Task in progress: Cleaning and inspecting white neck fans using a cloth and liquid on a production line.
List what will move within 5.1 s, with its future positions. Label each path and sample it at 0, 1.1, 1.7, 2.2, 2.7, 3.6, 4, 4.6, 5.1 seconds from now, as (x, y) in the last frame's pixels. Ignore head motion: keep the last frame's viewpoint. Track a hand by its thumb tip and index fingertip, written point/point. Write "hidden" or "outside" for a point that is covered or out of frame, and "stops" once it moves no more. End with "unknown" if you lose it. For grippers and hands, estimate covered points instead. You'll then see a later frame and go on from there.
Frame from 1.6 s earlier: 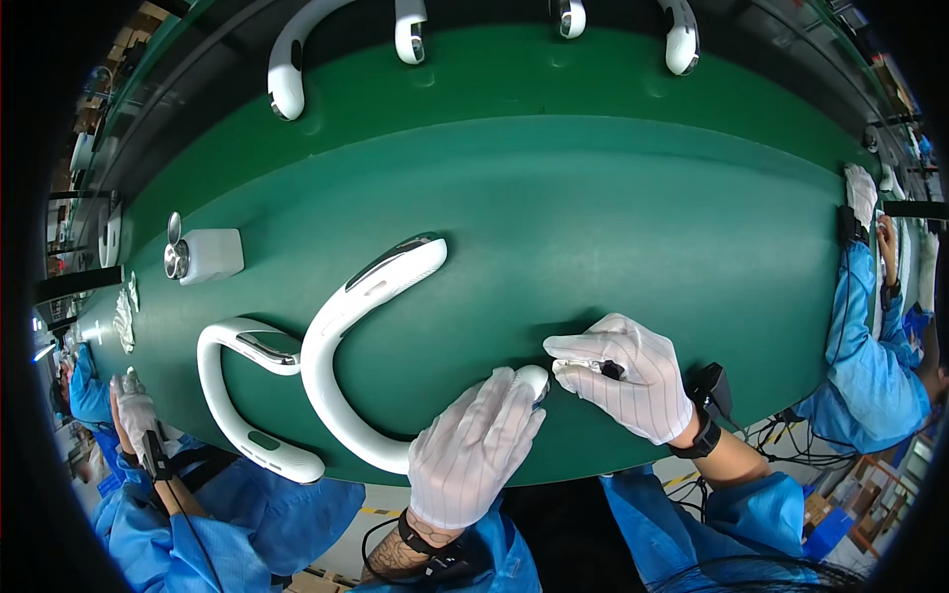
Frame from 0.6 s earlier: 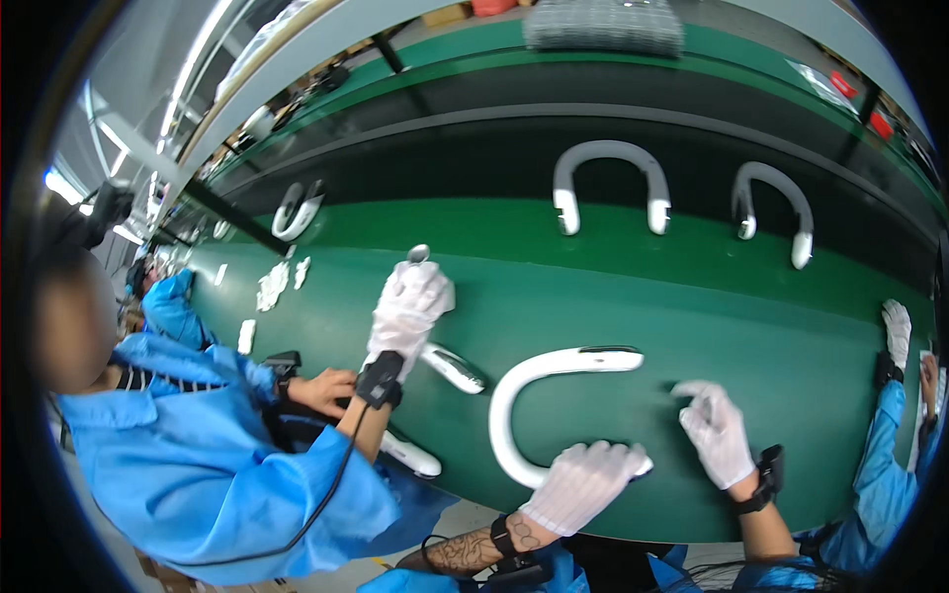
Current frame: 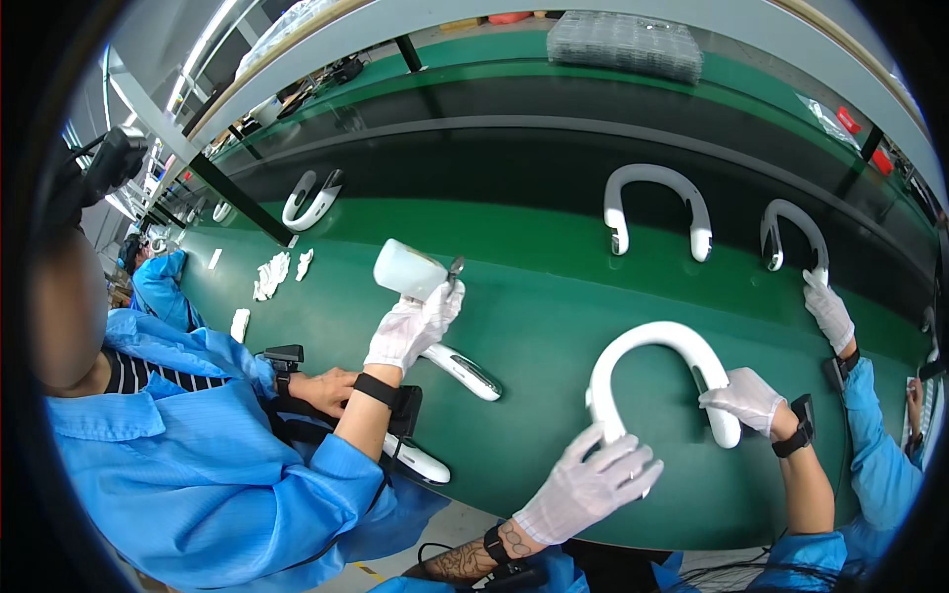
white U-shaped neck fan: (657, 332) (681, 181) (762, 199) stops
white U-shaped neck fan: (298, 222) (298, 222) (298, 222) (298, 222) (298, 222) (298, 222) (298, 222) (374, 221) (421, 217)
small white cleaning cloth: hidden hidden (621, 345) (620, 341) (623, 340) (618, 343) (620, 334) (600, 332) (600, 326)
left hand: (629, 483)/(646, 472) (453, 479)/(447, 464) (551, 453)/(552, 439) (551, 450)/(551, 438) (553, 449)/(553, 439) (552, 450)/(553, 441) (552, 288)/(551, 270) (442, 193)/(416, 176) (476, 195)/(470, 193)
right hand: (704, 401)/(714, 406) (620, 205)/(618, 196) (618, 319)/(613, 305) (619, 321)/(611, 305) (620, 320)/(614, 305) (619, 331)/(607, 313) (617, 320)/(608, 304) (599, 321)/(591, 304) (600, 318)/(594, 300)

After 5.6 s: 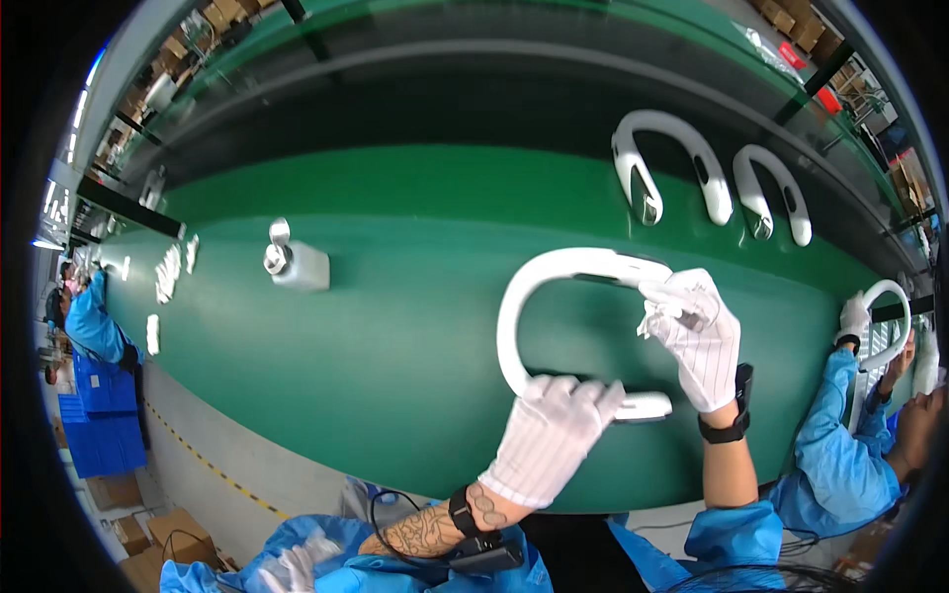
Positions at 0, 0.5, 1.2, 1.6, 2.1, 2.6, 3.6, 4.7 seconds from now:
white U-shaped neck fan: (510, 308) (511, 365) (517, 341) (519, 330) (489, 327) (440, 365) (504, 363) (494, 379)
small white cleaning cloth: (655, 313) (529, 317) (493, 385) (487, 370) (624, 290) (594, 279) (558, 274) (630, 247)
left hand: (591, 413)/(604, 386) (582, 455)/(595, 429) (576, 454)/(582, 430) (567, 450)/(579, 425) (513, 440)/(520, 404) (567, 431)/(564, 404) (560, 435)/(568, 406) (572, 422)/(567, 404)
right hand: (642, 324)/(644, 289) (533, 333)/(540, 322) (507, 374)/(510, 363) (507, 360)/(509, 356) (620, 295)/(629, 288) (603, 280)/(607, 270) (550, 290)/(553, 285) (638, 249)/(644, 257)

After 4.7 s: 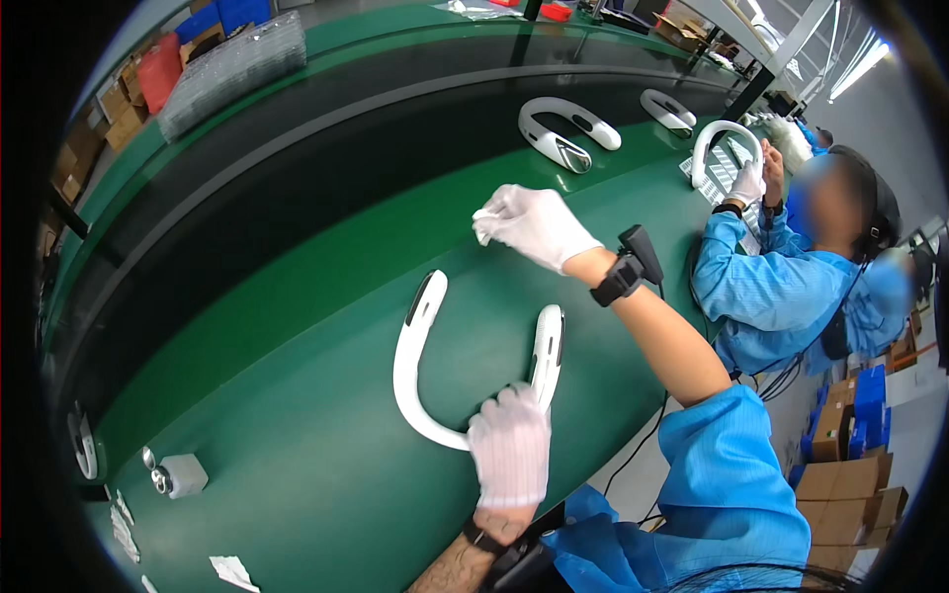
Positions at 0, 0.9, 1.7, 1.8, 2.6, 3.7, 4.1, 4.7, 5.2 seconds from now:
white U-shaped neck fan: (445, 436) (416, 483) (368, 474) (368, 474) (400, 486) (525, 480) (524, 481) (483, 475) (478, 465)
small white cleaning cloth: (485, 227) (413, 364) (404, 333) (404, 335) (455, 357) (469, 366) (460, 385) (482, 315) hidden
left hand: (539, 416)/(523, 405) (366, 463)/(376, 434) (316, 416)/(309, 421) (317, 416)/(309, 420) (363, 457)/(332, 433) (533, 451)/(507, 469) (531, 460)/(507, 467) (495, 463)/(484, 434) (496, 448)/(470, 453)
right hand: (494, 224)/(503, 228) (441, 374)/(435, 379) (410, 346)/(410, 337) (413, 353)/(413, 345) (454, 379)/(461, 365) (477, 390)/(480, 388) (469, 377)/(482, 373) (486, 302)/(487, 279) (471, 401)/(443, 371)

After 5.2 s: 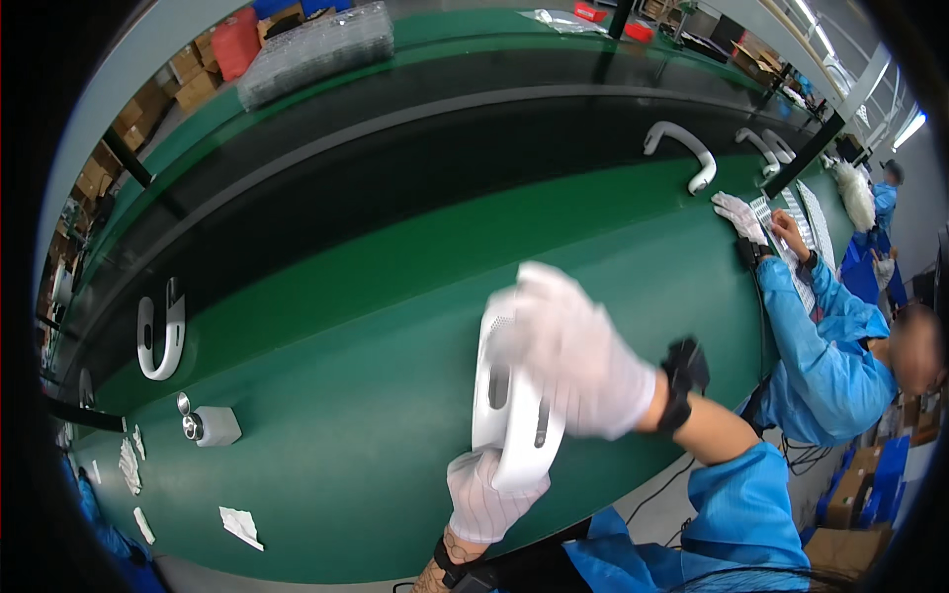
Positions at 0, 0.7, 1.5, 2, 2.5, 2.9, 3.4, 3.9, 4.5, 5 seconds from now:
white U-shaped neck fan: (516, 474) (505, 481) (459, 487) (457, 511) (401, 490) (432, 539) (412, 552) (396, 551) (379, 519) (368, 512)
left hand: (537, 460)/(510, 461) (527, 462)/(513, 455) (488, 460)/(462, 443) (474, 488)/(465, 473) (440, 478)/(428, 469) (451, 525)/(448, 518) (444, 529)/(438, 507) (450, 539)/(442, 507) (296, 580)/(302, 557) outside
right hand: (528, 411)/(507, 378) (500, 346)/(468, 330) (430, 451)/(384, 409) (457, 261)/(403, 250) (383, 505)/(370, 481) (378, 431)/(358, 423) (412, 407)/(325, 475) (338, 420)/(287, 474) (335, 587)/(316, 573) (391, 576)/(366, 548)

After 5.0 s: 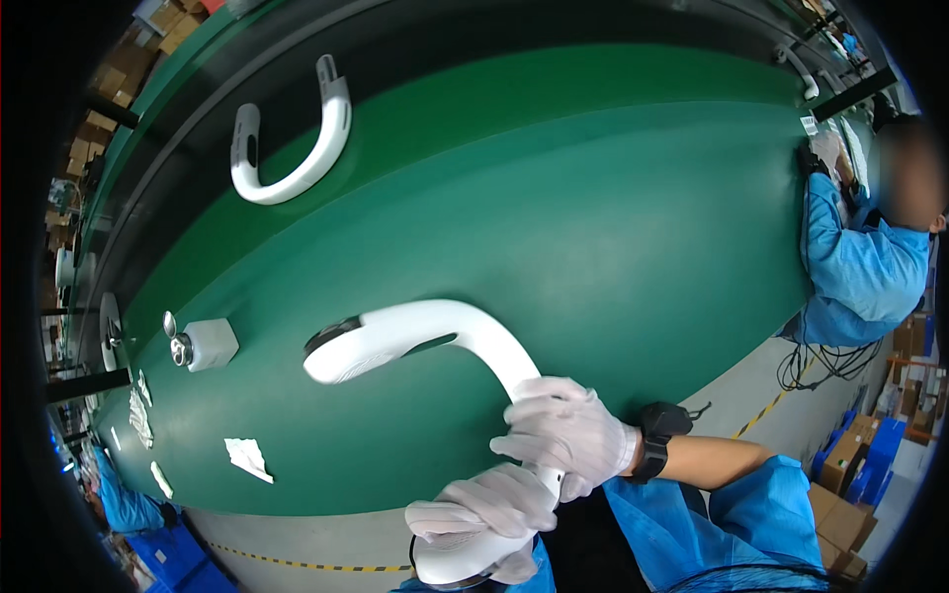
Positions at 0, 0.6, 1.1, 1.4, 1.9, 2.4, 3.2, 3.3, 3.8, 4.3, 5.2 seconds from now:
white U-shaped neck fan: (522, 381) (521, 406) (522, 378) (514, 385) (480, 353) (292, 218) (316, 150) (318, 150) (312, 38) (354, 3) (354, 3)
white U-shaped neck fan: (274, 193) (274, 193) (274, 193) (274, 193) (274, 193) (274, 193) (274, 193) (274, 193) (274, 193) (553, 60) (556, 294)
small white cleaning cloth: hidden hidden hidden hidden hidden (593, 261) (596, 272) (595, 274) (596, 267) (601, 263) (569, 246)
left hand: (503, 565)/(461, 535) (661, 485)/(652, 483) (656, 445)/(644, 446) (652, 445)/(642, 444) (620, 421)/(612, 421) (167, 177)/(180, 173) (332, 119)/(328, 96) (321, 177)/(318, 158) (298, 62)/(299, 50) (531, 106)/(532, 101) (563, 368)/(526, 299)
right hand: (529, 476)/(497, 442) (525, 351)/(579, 312) (640, 346)/(649, 281) (524, 372)/(516, 303) (672, 356)/(682, 345) (608, 279)/(585, 226) (596, 285)/(592, 262) (594, 287)/(591, 263) (598, 281)/(591, 257) (601, 270)/(591, 232) (605, 233)/(597, 196)

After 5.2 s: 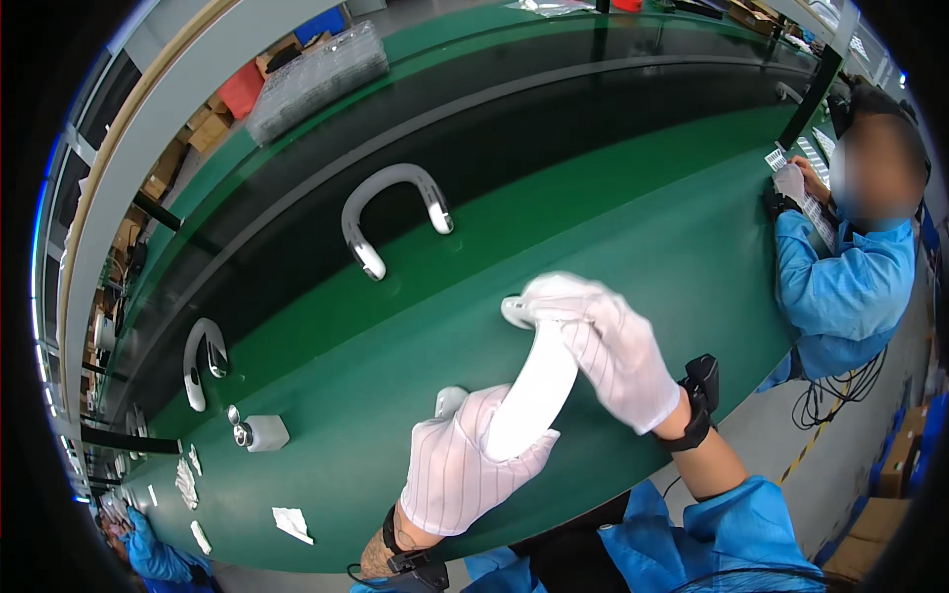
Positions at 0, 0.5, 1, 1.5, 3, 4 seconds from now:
white U-shaped neck fan: (543, 382) (497, 405) (478, 432) (467, 448) (406, 454) (319, 401)
small white cleaning cloth: (544, 349) (499, 345) (450, 398) hidden hidden (379, 337)
left hand: (547, 433)/(513, 389) (496, 442)/(470, 433) (477, 460)/(447, 454) (469, 479)/(445, 470) (462, 468)/(433, 467) (304, 425)/(354, 441)
right hand: (556, 340)/(548, 316) (501, 350)/(493, 311) (455, 412)/(461, 407) (461, 406)/(466, 408) (460, 329)/(479, 338) (375, 338)/(389, 326)

